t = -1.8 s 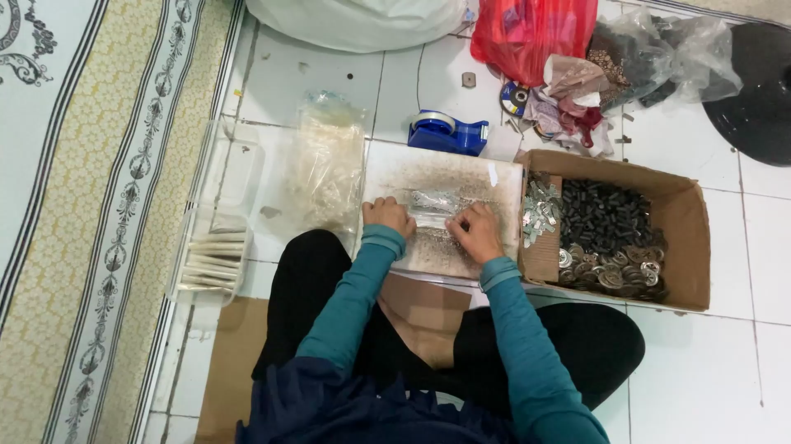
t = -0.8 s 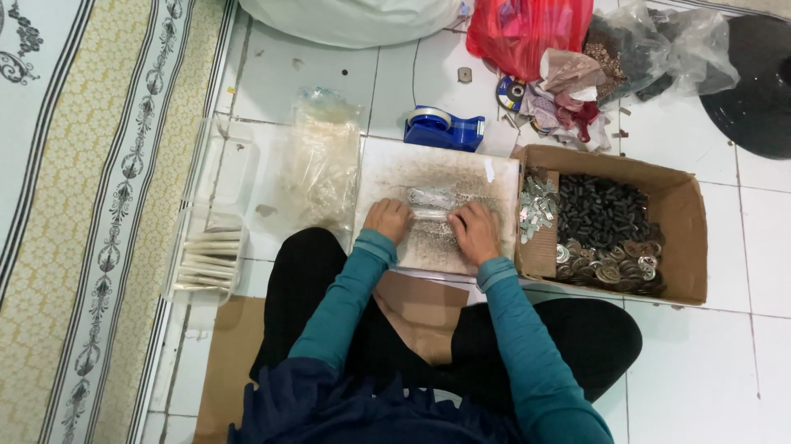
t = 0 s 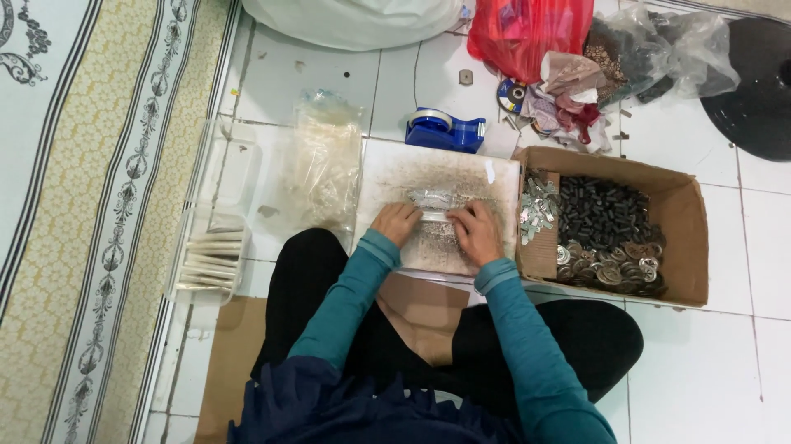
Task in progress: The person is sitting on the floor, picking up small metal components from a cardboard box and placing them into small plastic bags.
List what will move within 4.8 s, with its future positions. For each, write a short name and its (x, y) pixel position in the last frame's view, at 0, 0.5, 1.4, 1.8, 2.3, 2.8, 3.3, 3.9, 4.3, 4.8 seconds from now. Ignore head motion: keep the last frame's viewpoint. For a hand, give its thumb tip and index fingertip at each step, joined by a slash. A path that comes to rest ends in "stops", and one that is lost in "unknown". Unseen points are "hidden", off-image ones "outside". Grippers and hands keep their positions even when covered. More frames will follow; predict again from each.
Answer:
strip of clear tape: hidden hidden hidden hidden hidden hidden hidden (467, 125) (481, 125) (483, 130)
left hand: (417, 215)/(420, 212) (415, 210)/(414, 211) (408, 205)/(396, 207) (434, 231)/(436, 214) (438, 235)/(436, 211) (433, 237)/(435, 211) stops
right hand: (454, 222)/(448, 217) (448, 218)/(450, 215) (451, 204)/(458, 214) (445, 208)/(455, 215) (469, 167)/(470, 163) (475, 128)/(469, 126) (464, 130)/(468, 132) (468, 128)/(464, 123) (480, 127)/(489, 113) (481, 134)/(491, 120)

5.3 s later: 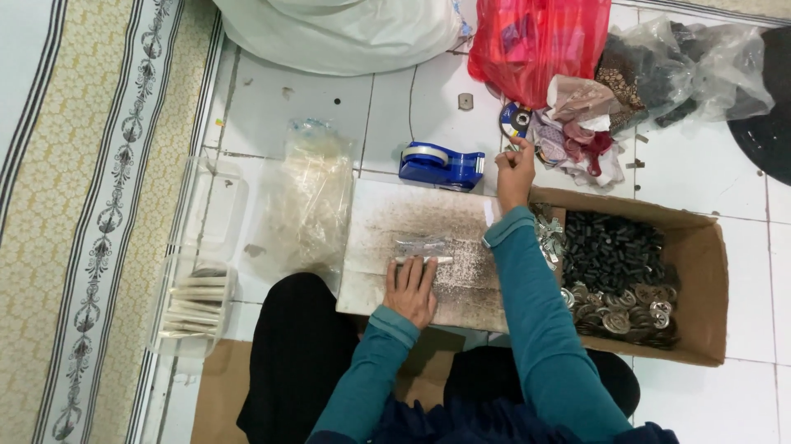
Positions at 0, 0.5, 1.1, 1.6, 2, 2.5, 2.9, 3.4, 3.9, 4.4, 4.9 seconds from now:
small clear plastic packet with white stick: (423, 253) (424, 258) (412, 259) (408, 263) (424, 262) (441, 268) (419, 275) (239, 305) (220, 293) (230, 292) (209, 299)
strip of clear tape: (504, 150) (460, 211) (425, 249) hidden hidden hidden hidden hidden hidden hidden hidden
left hand: (430, 284)/(435, 259) (433, 289)/(440, 263) (437, 291)/(438, 271) (437, 292)/(432, 279) (436, 290)/(442, 268) (429, 265)/(429, 263) (412, 253)/(408, 260) (230, 279)/(231, 277) (215, 284)/(213, 285) (221, 293)/(224, 277) (270, 280)/(276, 264)
right hand: (502, 158)/(511, 140) (456, 233)/(463, 191) (442, 261)/(421, 230) (447, 252)/(411, 220) (439, 258)/(465, 213) (456, 272)/(455, 263) (439, 277)/(438, 269) (262, 305)/(264, 301) (242, 294)/(242, 291) (247, 298)/(246, 287) (287, 284)/(282, 275)

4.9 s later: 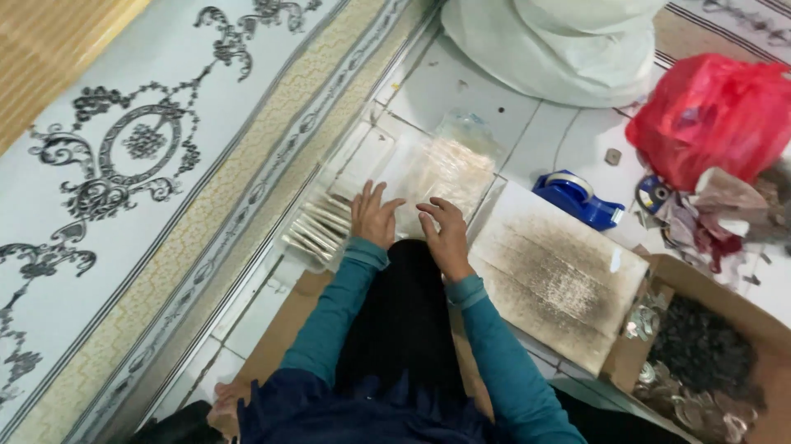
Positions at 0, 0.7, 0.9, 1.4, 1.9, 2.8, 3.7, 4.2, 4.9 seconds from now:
pale pink cloth rag: (729, 200) (729, 200) (729, 200) (729, 200) (719, 201) (702, 203) (599, 345) (559, 361) (557, 369)
left hand: (389, 211)/(403, 200) (565, 315)/(584, 315) (586, 322)/(602, 323) (610, 321)/(627, 328) (609, 320)/(626, 320) (620, 333)/(636, 333) (590, 306)/(599, 282) (580, 320)/(587, 298) (596, 322)/(601, 295)
right hand: (421, 215)/(417, 207) (647, 353)/(645, 343) (676, 381)/(676, 371) (649, 381)/(645, 364) (706, 402)/(708, 387) (688, 228)/(691, 222) (650, 369)/(639, 349) (646, 343)/(610, 322) (616, 350)/(620, 313)

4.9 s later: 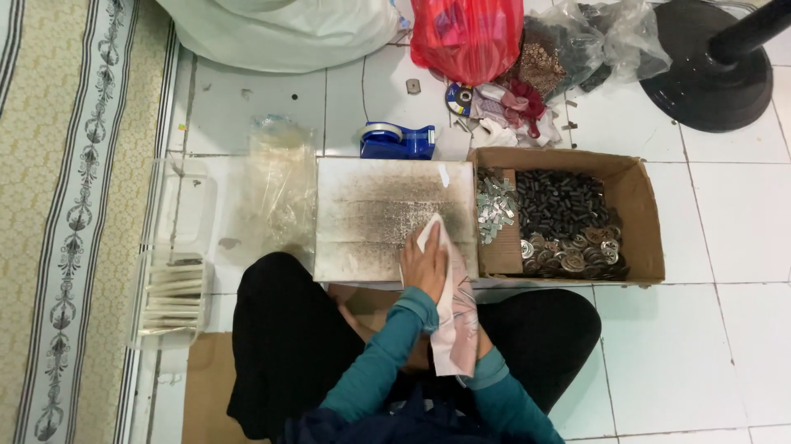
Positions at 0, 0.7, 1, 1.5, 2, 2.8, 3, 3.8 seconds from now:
pale pink cloth rag: (452, 302) (485, 310) (478, 300) (465, 289) (442, 196) (455, 143) (453, 146) (455, 150)
left hand: (444, 250)/(438, 224) (470, 252)/(470, 229) (459, 242)/(466, 225) (441, 233)/(440, 235) (429, 167)/(422, 171) (439, 155)/(438, 132) (452, 154)/(459, 138) (496, 262)/(501, 256)
right hand: (478, 260)/(470, 226) (519, 300)/(506, 265) (489, 277)/(476, 243) (463, 259)/(451, 228) (466, 281)/(443, 270) (494, 307)/(473, 294) (531, 288)/(518, 278) (520, 272)/(521, 260)

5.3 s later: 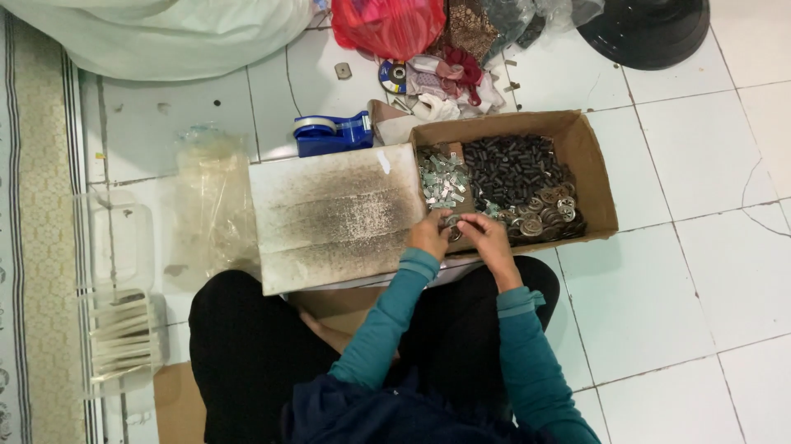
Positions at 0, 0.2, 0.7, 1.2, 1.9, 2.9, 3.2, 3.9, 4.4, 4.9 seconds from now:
round silver metal disc: (452, 231) (452, 230) (392, 202) (331, 178) (343, 184) stops
left hand: (448, 230)/(449, 213) (450, 226)/(454, 220) (386, 201)/(383, 200) (323, 184)/(320, 181) (341, 191)/(329, 185) (448, 212)/(448, 220) (450, 203)/(448, 209) (445, 200)/(458, 187) (347, 204)/(345, 195) (351, 200)/(352, 189)
right hand: (458, 225)/(460, 217) (462, 225)/(461, 218) (396, 202)/(398, 192) (335, 178)/(340, 174) (347, 185)/(353, 183) (463, 204)/(459, 201) (463, 207)/(458, 205) (459, 198)/(460, 192) (356, 199)/(356, 193) (369, 190)/(371, 185)

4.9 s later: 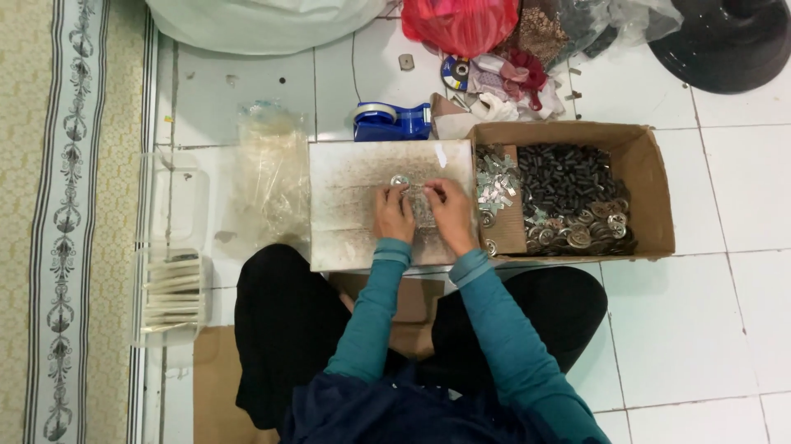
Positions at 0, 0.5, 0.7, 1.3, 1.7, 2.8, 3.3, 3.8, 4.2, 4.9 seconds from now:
round silver metal disc: hidden hidden hidden hidden (451, 213) (393, 213) (393, 213) (393, 213) (393, 213) hidden
round silver metal disc: hidden hidden hidden hidden hidden hidden hidden (499, 227) (445, 205) (400, 175)
left hand: (405, 199)/(408, 188) (494, 218)/(494, 221) (487, 219)/(486, 218) (491, 211)/(498, 198) (452, 210)/(454, 201) (491, 234)/(493, 233) (488, 234)/(486, 237) (493, 226)/(506, 215) (445, 206)/(442, 192) (394, 177)/(397, 169)
right hand: (424, 191)/(427, 186) (510, 220)/(506, 212) (505, 216)/(500, 209) (508, 210)/(505, 201) (461, 210)/(462, 203) (499, 223)/(497, 217) (500, 244)/(495, 239) (504, 226)/(507, 222) (453, 208)/(458, 196) (404, 173)/(408, 168)

